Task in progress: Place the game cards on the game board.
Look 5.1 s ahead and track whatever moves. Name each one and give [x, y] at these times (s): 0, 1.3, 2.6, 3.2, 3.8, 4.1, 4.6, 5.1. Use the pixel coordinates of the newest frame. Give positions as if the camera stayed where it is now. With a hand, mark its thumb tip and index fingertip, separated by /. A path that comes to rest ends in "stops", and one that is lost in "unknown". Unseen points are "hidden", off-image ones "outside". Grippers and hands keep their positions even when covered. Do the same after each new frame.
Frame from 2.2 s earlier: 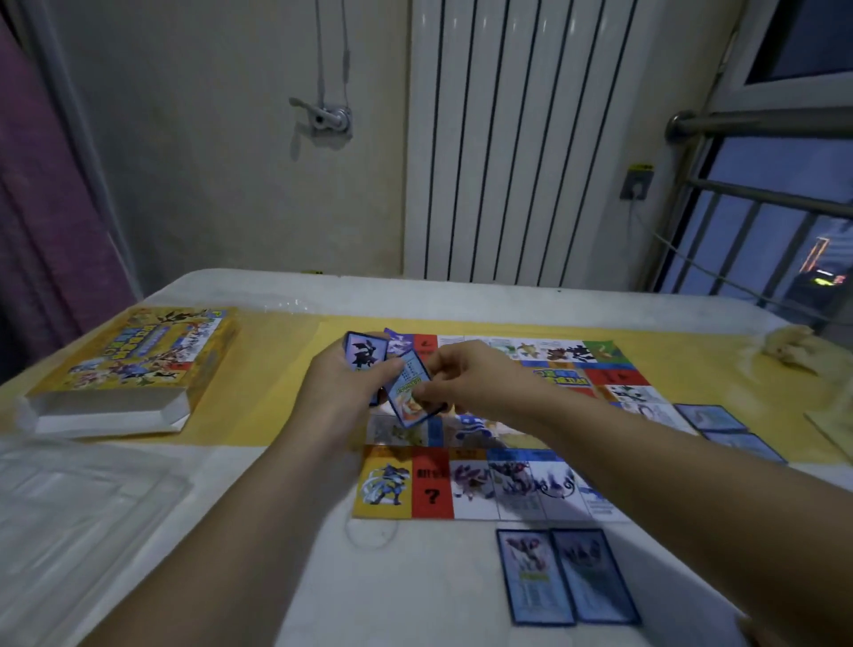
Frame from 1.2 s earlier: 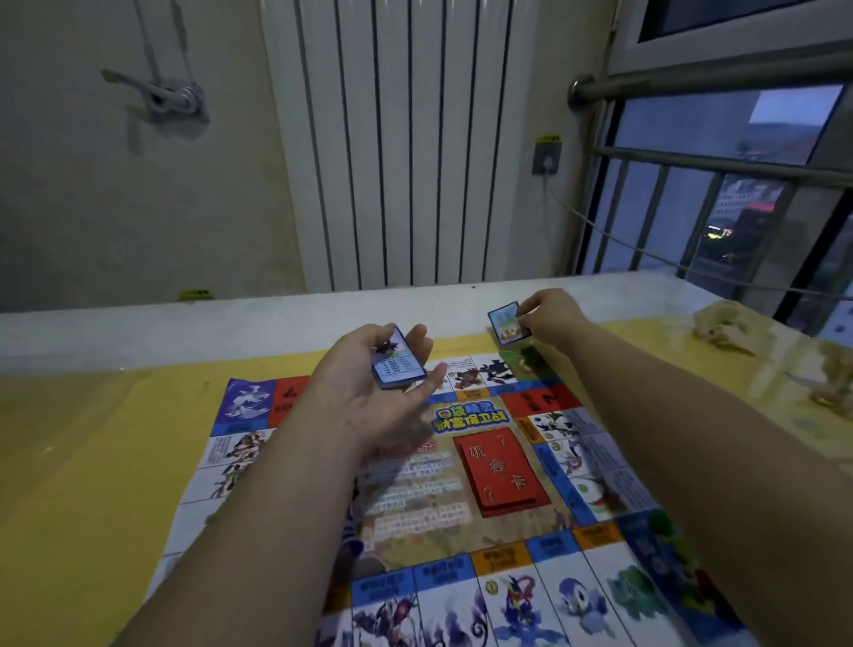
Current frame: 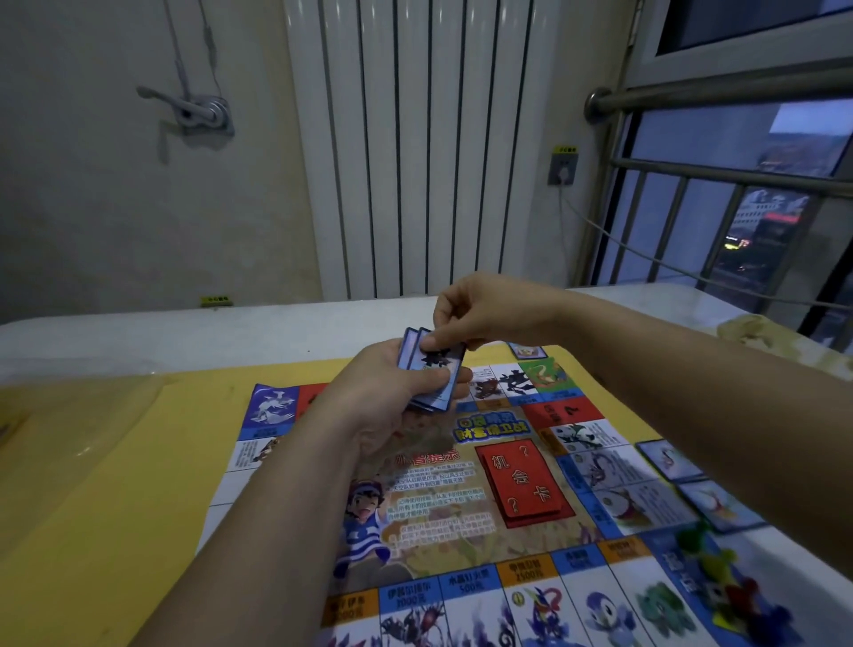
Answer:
blue card with black creature: [436, 368] [493, 339] [491, 344] [492, 351] stops
blue card with white creature: hidden [381, 341] [380, 344] [341, 326] [102, 503] [145, 516] [128, 502] [268, 346]
blue card with tan creature: hidden hidden hidden hidden hidden hidden [31, 487] [47, 507]
stack of blue cards: [421, 368] [380, 342] [380, 347] [341, 328] [107, 499] [100, 513] [32, 494] [48, 511]
left hand: [450, 368]/[455, 348] [399, 314]/[405, 310] [350, 300]/[407, 315] [350, 322]/[374, 302] [135, 494]/[155, 451] [162, 512]/[164, 478] [112, 476]/[79, 475] [71, 490]/[75, 467]
right hand: [420, 341]/[437, 340] [498, 333]/[494, 331] [483, 369]/[478, 344] [441, 283]/[428, 306] [218, 400]/[230, 437] [93, 497]/[144, 446] [124, 505]/[132, 470] [278, 344]/[283, 336]

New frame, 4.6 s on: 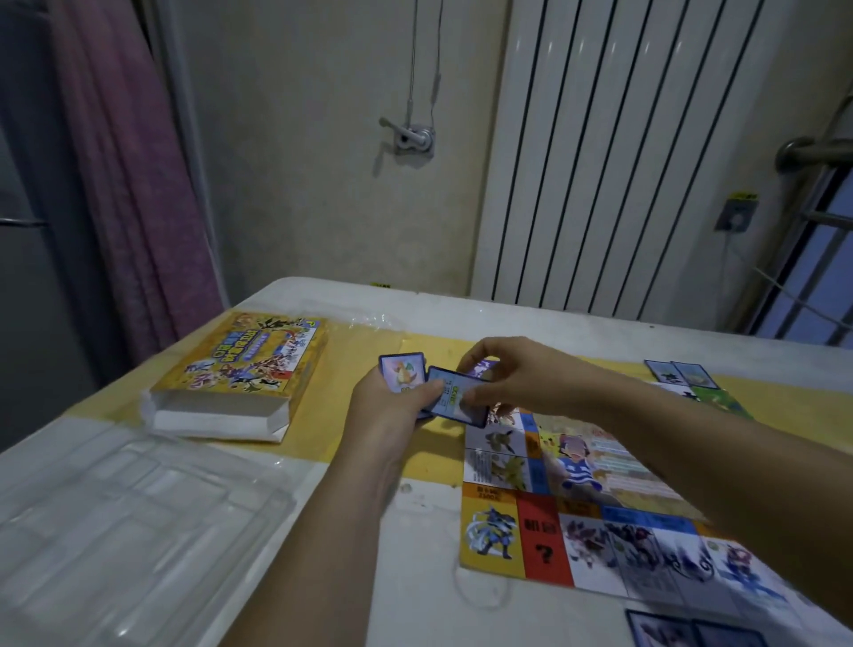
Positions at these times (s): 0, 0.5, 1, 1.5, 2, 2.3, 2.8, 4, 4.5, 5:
blue card with white creature: [457, 396] [487, 326] [478, 343] stops
blue card with tan creature: [403, 374] [396, 389] [394, 395] [432, 397] [452, 395] [435, 406] [491, 427] [631, 342] [608, 361] [617, 366]
stack of blue cards: [403, 378] [396, 392] [395, 398] [430, 399] [425, 393] [406, 398] [461, 408] [547, 325] [542, 328] [551, 329]
left hand: [442, 380]/[426, 374] [407, 384]/[414, 370] [408, 397]/[413, 374] [442, 401]/[449, 374] [459, 399]/[457, 375] [437, 402]/[445, 390] [494, 424]/[500, 397] [562, 309]/[570, 310] [556, 310]/[566, 312] [569, 322]/[573, 314]
right hand: [459, 397]/[458, 378] [494, 326]/[495, 321] [486, 342]/[490, 338] [453, 326]/[447, 343] [453, 373]/[469, 389] [445, 385]/[447, 402] [499, 412]/[511, 406] [640, 341]/[637, 341] [614, 360]/[617, 363] [617, 311]/[616, 322]

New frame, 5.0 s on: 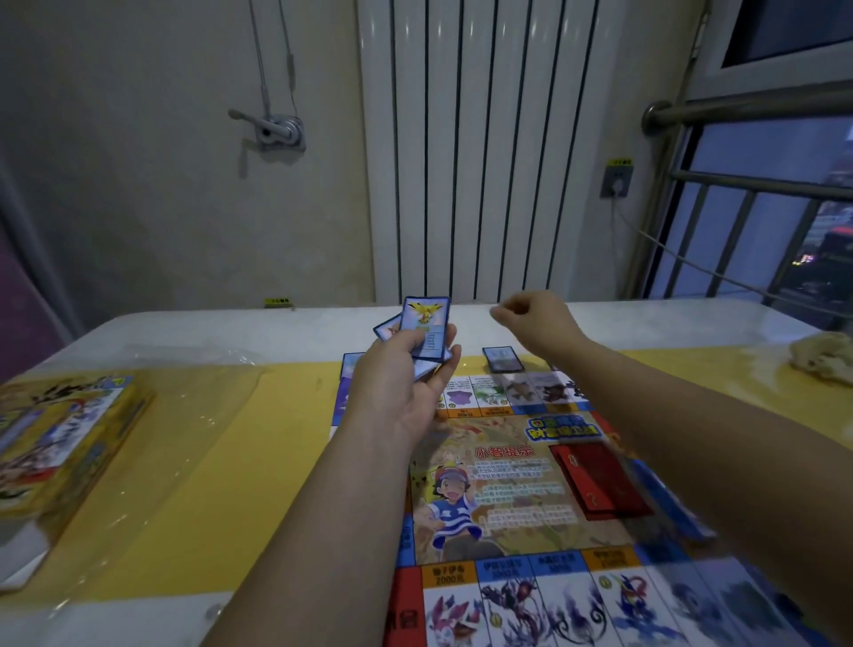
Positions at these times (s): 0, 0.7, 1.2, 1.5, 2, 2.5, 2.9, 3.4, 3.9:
blue card with yellow creature: [424, 328] [449, 360] [410, 547] [334, 588] [254, 544] [253, 558] stops
blue card with black-and-yellow creature: hidden [303, 406] [212, 559] [241, 582] [202, 502] [204, 465] [300, 553] [372, 618] [588, 525]
stack of blue cards: [407, 343] [303, 408] [212, 562] [241, 585] [202, 502] [204, 465] [300, 556] [368, 609] [564, 516]
left hand: [426, 331]/[429, 321] [330, 375]/[348, 361] [257, 522]/[274, 518] [311, 562]/[313, 547] [241, 526]/[218, 532] [233, 496]/[198, 484] [320, 545]/[351, 511] [401, 606]/[426, 547] [594, 540]/[603, 462]
right hand: [492, 303]/[496, 315] [454, 326]/[457, 337] [424, 504]/[429, 514] [367, 579]/[363, 579] [406, 625]/[384, 545] [402, 631]/[384, 549] [396, 484]/[381, 482] [388, 570]/[428, 601] [616, 477]/[638, 505]

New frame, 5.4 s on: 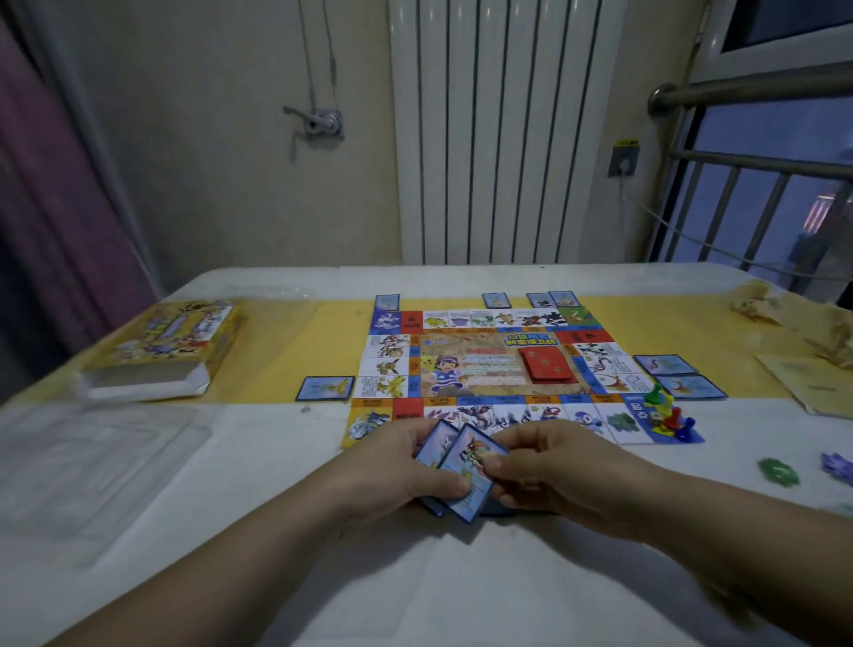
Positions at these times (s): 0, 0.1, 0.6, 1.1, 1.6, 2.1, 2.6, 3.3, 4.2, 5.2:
blue card with black-and-yellow creature: [471, 471] [449, 462] [403, 426] [360, 312] [329, 336] [336, 352] stops
blue card with blue penguin: hidden hidden hidden [378, 286] [418, 303] [423, 309] [434, 293] [492, 322] [637, 483] [646, 517]
stack of blue cards: [439, 462] [417, 455] [387, 432] hidden hidden hidden hidden hidden hidden hidden
left hand: [470, 485]/[478, 450] [450, 475]/[457, 439] [405, 433]/[406, 368] [353, 316]/[354, 314] [326, 321]/[328, 321] [339, 341]/[335, 337] [340, 344]/[338, 341] [454, 297]/[462, 300] [625, 531]/[615, 502] [635, 529]/[618, 515]
right hand: [479, 467]/[477, 464] [459, 458]/[460, 454] [393, 397]/[392, 422] [383, 297]/[372, 314] [435, 294]/[427, 300] [444, 300]/[434, 303] [459, 295]/[451, 292] [505, 302]/[490, 299] [607, 450]/[595, 411] [705, 565]/[657, 475]

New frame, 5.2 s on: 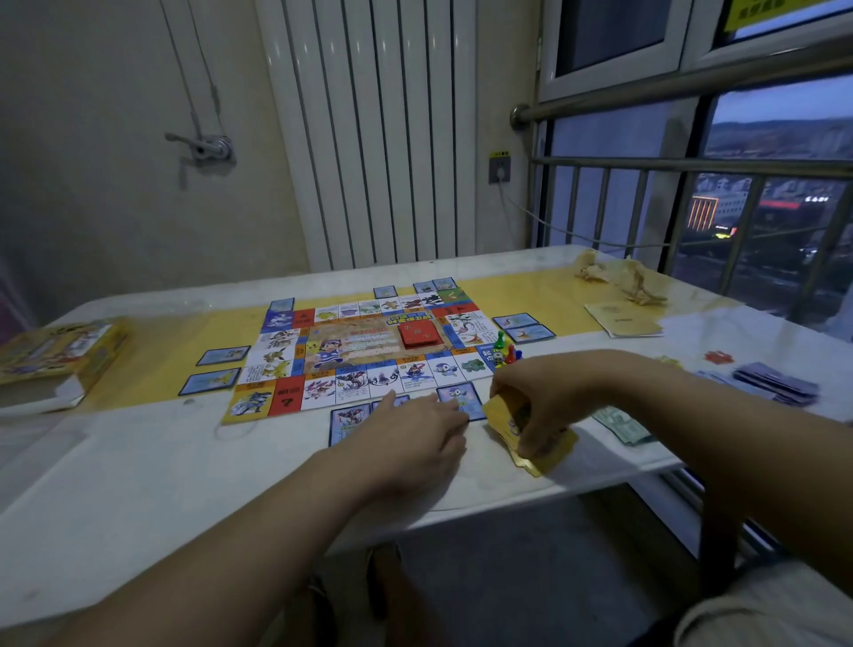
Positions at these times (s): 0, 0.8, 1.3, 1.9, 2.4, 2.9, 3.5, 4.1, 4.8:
stack of yellow cards: [530, 432] [453, 338] [350, 372] [325, 416] [322, 428] [320, 435] [285, 452] [275, 410] [165, 374]
yellow card with red creature: hidden hidden hidden hidden [323, 428] [335, 433] [320, 460] [317, 414] [228, 382]
yellow card with brown Eevee: hidden hidden hidden hidden hidden hidden [284, 445] [274, 405] [165, 372]
left hand: [463, 431]/[461, 430] [409, 311]/[432, 302] [373, 361]/[389, 374] [341, 419]/[356, 398] [328, 424]/[366, 407] [345, 434]/[352, 406] [310, 445]/[324, 429] [308, 404]/[306, 385] [210, 381]/[203, 357]
right hand: [512, 444]/[486, 392] [442, 327]/[437, 295] [352, 394]/[331, 284] [313, 461]/[301, 390] [321, 468]/[320, 376] [342, 430]/[359, 429] [324, 446]/[339, 465] [322, 400]/[327, 411] [234, 371]/[239, 378]

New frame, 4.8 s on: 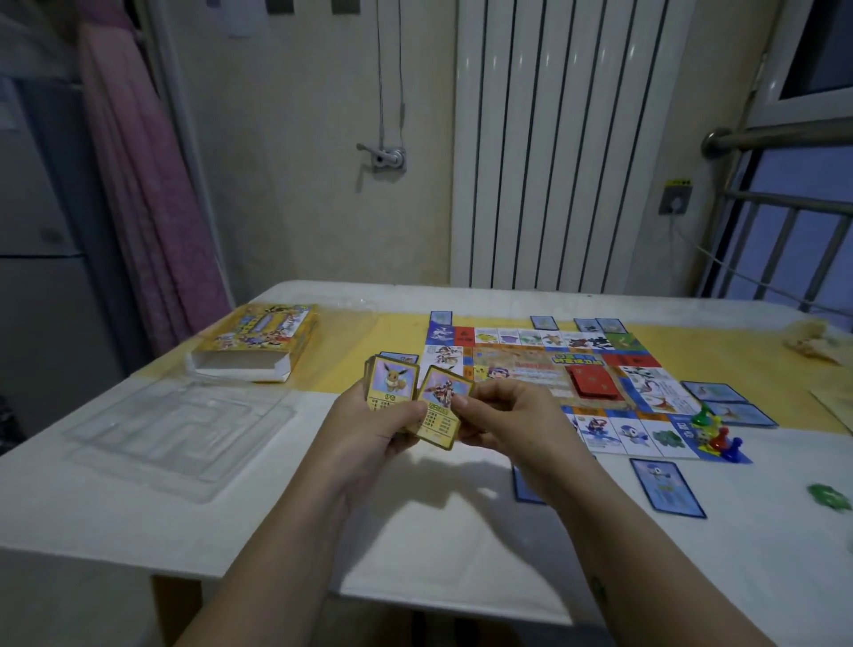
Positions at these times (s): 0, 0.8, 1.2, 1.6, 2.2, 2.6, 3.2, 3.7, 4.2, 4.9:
stack of yellow cards: [391, 387] [376, 287] [384, 316] [393, 320] [405, 304] [434, 305] [418, 377] [416, 364] [335, 325] [365, 349]
yellow card with red creature: [440, 407] [400, 310] [400, 339] [403, 345] hidden hidden [403, 342] stops
yellow card with brown Eevee: [392, 386] [377, 287] [385, 316] [394, 320] [407, 303] [452, 312] [455, 404] [457, 379] [366, 347] [390, 376]
left hand: [427, 403]/[424, 379] [391, 303]/[384, 298] [389, 331]/[380, 321] [391, 336]/[386, 323] [407, 304]/[425, 297] [456, 317]/[464, 301] [445, 400]/[448, 381] [443, 385]/[440, 373] [356, 339]/[345, 334] [381, 369]/[369, 361]
right hand: [450, 399]/[454, 407] [414, 306]/[421, 309] [408, 332]/[413, 331] [408, 337]/[416, 338] [438, 269]/[429, 283] [457, 299]/[475, 313] [460, 387]/[467, 408] [465, 382]/[466, 390] [374, 405]/[382, 375] [374, 418]/[381, 387]

